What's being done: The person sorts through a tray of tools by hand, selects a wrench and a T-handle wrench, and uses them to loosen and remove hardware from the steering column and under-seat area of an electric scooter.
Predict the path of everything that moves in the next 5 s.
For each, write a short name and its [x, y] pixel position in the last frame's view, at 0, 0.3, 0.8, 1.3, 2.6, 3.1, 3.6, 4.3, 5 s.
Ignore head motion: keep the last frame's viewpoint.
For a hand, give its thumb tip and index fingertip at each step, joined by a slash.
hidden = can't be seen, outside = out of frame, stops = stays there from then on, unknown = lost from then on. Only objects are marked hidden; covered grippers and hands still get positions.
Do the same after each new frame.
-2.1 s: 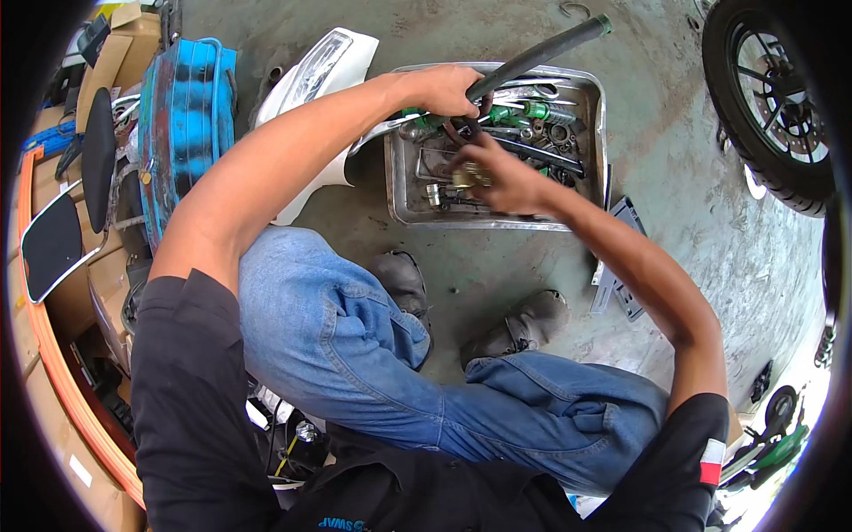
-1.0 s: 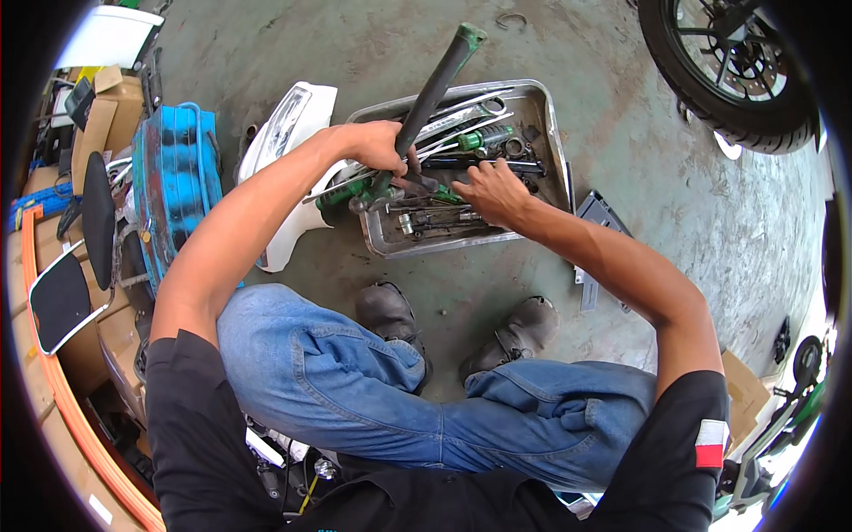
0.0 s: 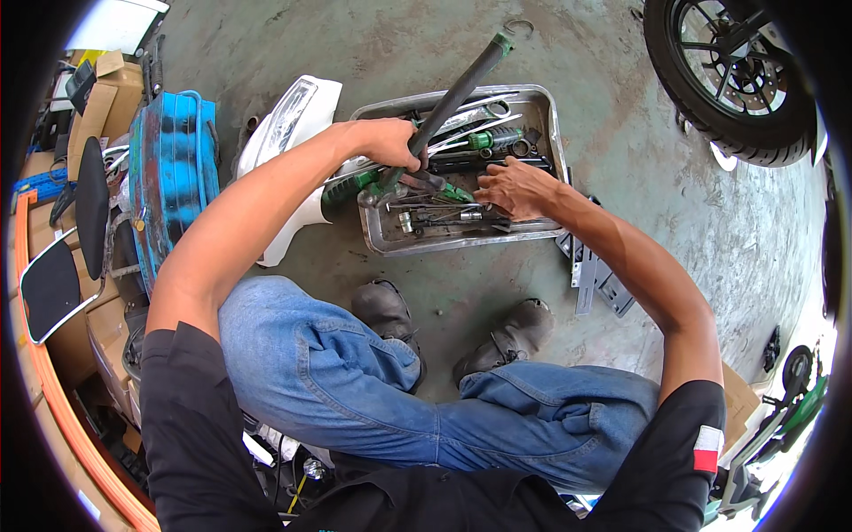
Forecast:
ball-peen hammer with black and green handle: [441, 114] [455, 127] [487, 176] [477, 174] stops
large silver combination wrench: [415, 140] [421, 138] [412, 138] [411, 138] [414, 157] stops
large green-handled screwdriver: [375, 176] [378, 175] [398, 148] [416, 125] [417, 160] [414, 145] [414, 149] [406, 129] [406, 129]
long thin green-handled screwdriver: [417, 156] [424, 154] [444, 155] [430, 180] stops
left hand: [410, 168]/[419, 165] [424, 172]/[413, 162] [443, 219]/[448, 187] [382, 154]/[394, 125] [399, 163]/[387, 177] [369, 143]/[396, 141] [394, 172]/[391, 154] [400, 111]/[403, 100] [434, 133]/[438, 134]
right hand: [499, 209]/[481, 201] [500, 196]/[491, 176] [534, 194]/[534, 185] [542, 162]/[531, 153] [542, 151]/[538, 145] [543, 152]/[539, 145] [544, 153]/[540, 145] [540, 152]/[536, 141] [529, 227]/[533, 217]

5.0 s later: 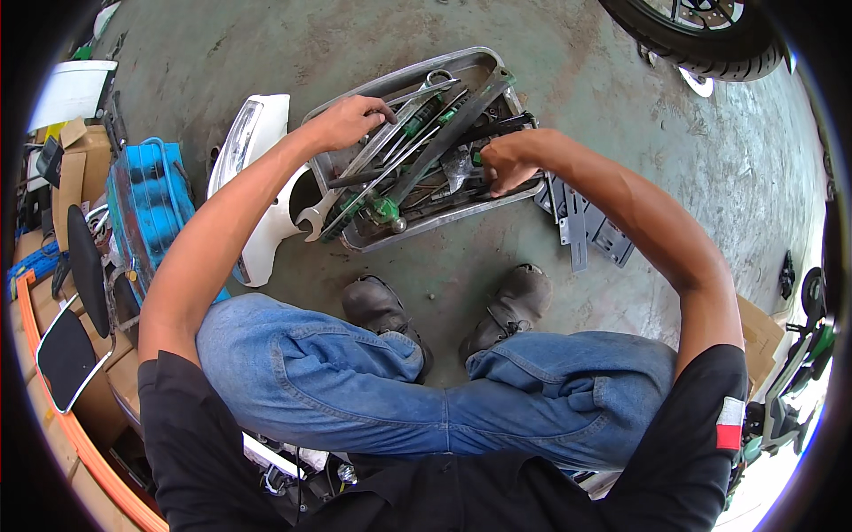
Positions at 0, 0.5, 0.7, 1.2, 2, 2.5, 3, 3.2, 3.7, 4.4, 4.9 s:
brass latch bracket: hidden hidden hidden hidden hidden hidden [578, 354] [594, 453] outside [581, 520] [621, 364]
small black plastic hook: hidden hidden hidden [421, 141] [359, 111] [381, 99] [356, 287] [431, 427] [297, 513] hidden hidden
left hand: [383, 119]/[389, 120] [396, 134]/[410, 132] [399, 135]/[412, 135] [421, 107]/[441, 123] [366, 84]/[373, 100] [374, 103]/[391, 89] [352, 304]/[375, 259] [424, 429]/[459, 421] [291, 523]/[332, 499] [582, 529]/[574, 510] [616, 375]/[607, 361]
right hand: [503, 192]/[506, 181] [497, 177]/[492, 173] [491, 179]/[492, 172] [430, 125]/[427, 118] [481, 99]/[483, 98] [461, 72]/[461, 73] [585, 325]/[576, 325] [610, 430]/[592, 423] outside outside [504, 455]/[506, 450]

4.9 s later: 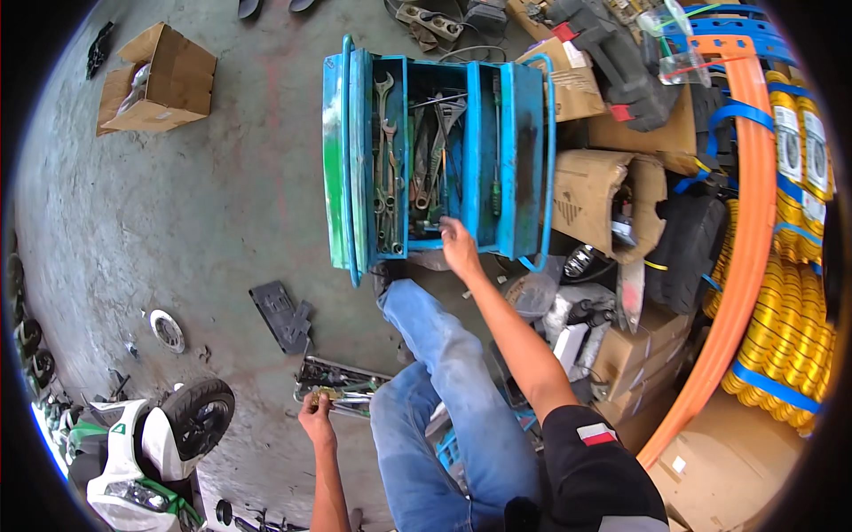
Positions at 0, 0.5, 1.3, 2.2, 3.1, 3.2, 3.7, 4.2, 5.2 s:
brass latch bracket: [319, 396] [307, 367] [214, 411] [48, 327] [43, 327] [43, 324] [48, 332] [55, 346] hidden
T-handle socket wrench: [441, 130] [439, 119] [457, 349] hidden [38, 333] [36, 328] [37, 335] [39, 352] hidden
left hand: [322, 393]/[324, 394] [312, 365]/[313, 369] [198, 411]/[216, 404] [48, 332]/[45, 322] [43, 330]/[39, 326] [42, 326]/[39, 321] [48, 335]/[44, 329] [55, 349]/[51, 344] unknown
right hand: [444, 231]/[444, 220] [446, 146]/[453, 150] [463, 324]/[473, 315] unknown

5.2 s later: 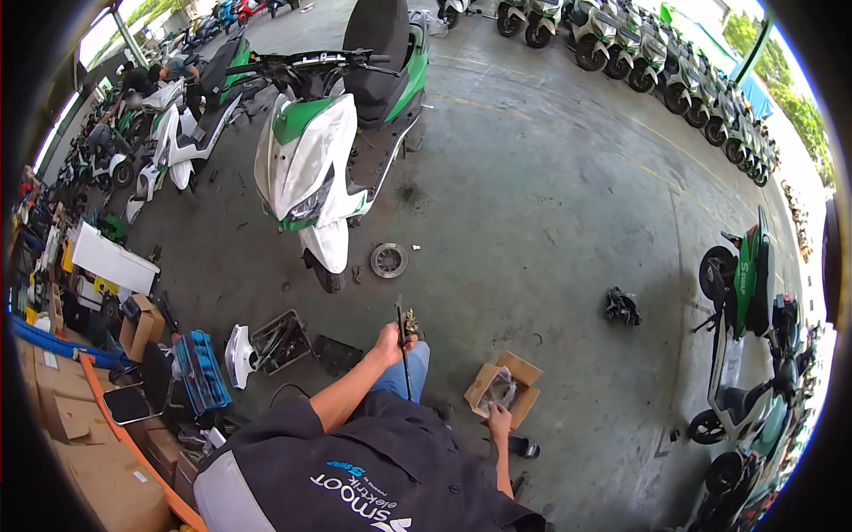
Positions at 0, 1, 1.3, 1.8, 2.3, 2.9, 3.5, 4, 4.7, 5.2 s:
brass latch bracket: [409, 323] [389, 174] [389, 166] [395, 177] [381, 162] [377, 135] [377, 147] [369, 144] stops
small black plastic hook: hidden hidden hidden hidden hidden hidden hidden [374, 153] [369, 155] [356, 153]
T-handle socket wrench: [403, 351] [397, 191] [401, 175] [416, 175] [403, 162] [407, 138] [384, 140] [393, 144] [396, 132] [373, 126]
scooter handlebar with display: [304, 64] [304, 64] [304, 64] [314, 61] [297, 81] [292, 98] [278, 94] hidden hidden hidden
left hand: [403, 314]/[411, 326] [384, 183]/[390, 177] [385, 173]/[385, 166] [394, 187]/[393, 180] [383, 171]/[385, 164] [381, 146]/[381, 140] [378, 157]/[379, 154] [372, 147]/[377, 150] [372, 153]/[364, 155] [363, 149]/[347, 155]
right hand: [490, 403]/[489, 404] [460, 119]/[458, 128] [385, 47]/[383, 52] [386, 72]/[397, 79] [362, 71]/[360, 95] [390, 71]/[386, 89] [377, 122]/[376, 123] [389, 142]/[395, 150] [394, 129]/[398, 139] [371, 124]/[371, 128]

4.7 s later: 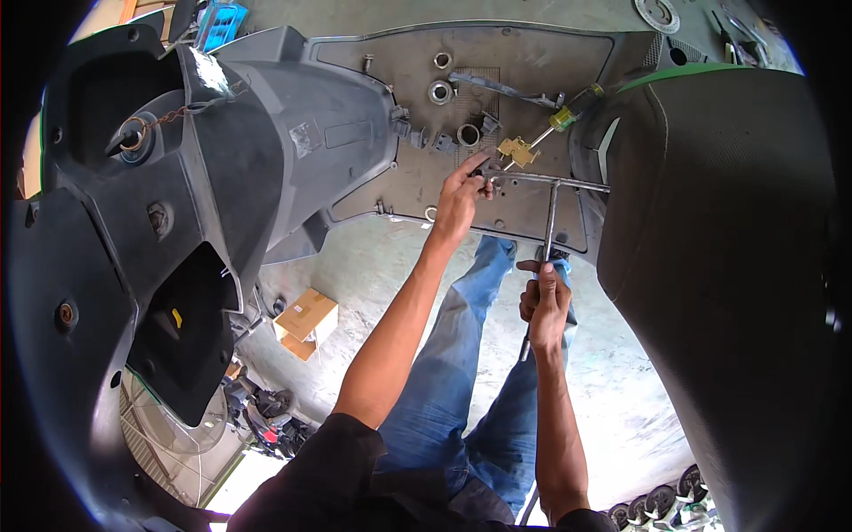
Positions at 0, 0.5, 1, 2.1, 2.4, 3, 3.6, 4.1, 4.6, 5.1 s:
small black plastic hook: [482, 173] [389, 193] [338, 200] [363, 207] [360, 212] [343, 211] [345, 209] [210, 226] [160, 228] [155, 234]
T-handle socket wrench: [545, 263] [480, 245] [466, 217] [480, 221] [474, 225] [470, 232] [457, 225] [369, 198] [335, 182] [327, 181]
left hand: [484, 183]/[491, 151] [410, 209]/[375, 166] [356, 212]/[318, 175] [376, 223]/[359, 190] [369, 227]/[357, 194] [346, 225]/[342, 204] [335, 223]/[337, 206] [206, 254]/[195, 197] [160, 242]/[154, 198] [182, 224]/[154, 205]
right hand: [551, 263]/[519, 270] [495, 234]/[483, 231] [470, 209]/[469, 208] [485, 214]/[482, 213] [477, 220]/[478, 220] [442, 227]/[446, 223] [426, 221]/[430, 215] [401, 190]/[397, 179] [326, 175]/[333, 166] [313, 179]/[326, 167]

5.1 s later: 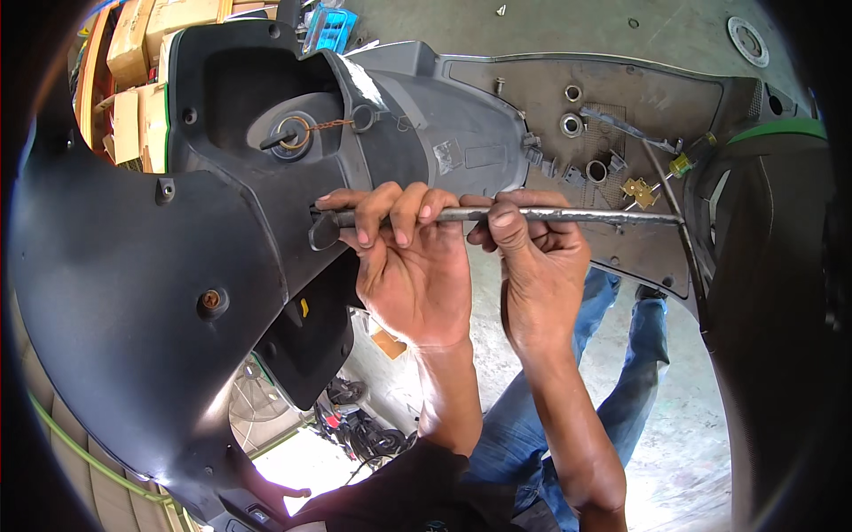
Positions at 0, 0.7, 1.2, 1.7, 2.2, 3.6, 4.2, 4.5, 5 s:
T-handle socket wrench: [506, 214] [495, 210] [497, 223] [486, 213] [506, 205] [497, 237] [504, 247] [506, 261] [513, 269]
left hand: [356, 227]/[324, 203] [348, 237]/[326, 196] [334, 238]/[319, 199] [339, 240]/[324, 199] [335, 233]/[325, 193] [335, 239]/[322, 200] [332, 244]/[319, 204] [343, 237]/[318, 210] [332, 247]/[311, 207]
right hand: [493, 209]/[498, 199] [673, 223]/[678, 167] [659, 242]/[638, 215] [628, 196]/[630, 184] [665, 232]/[668, 195] [688, 239]/[692, 197] [643, 280]/[645, 239] [638, 301]/[647, 255] [662, 318]/[680, 260]

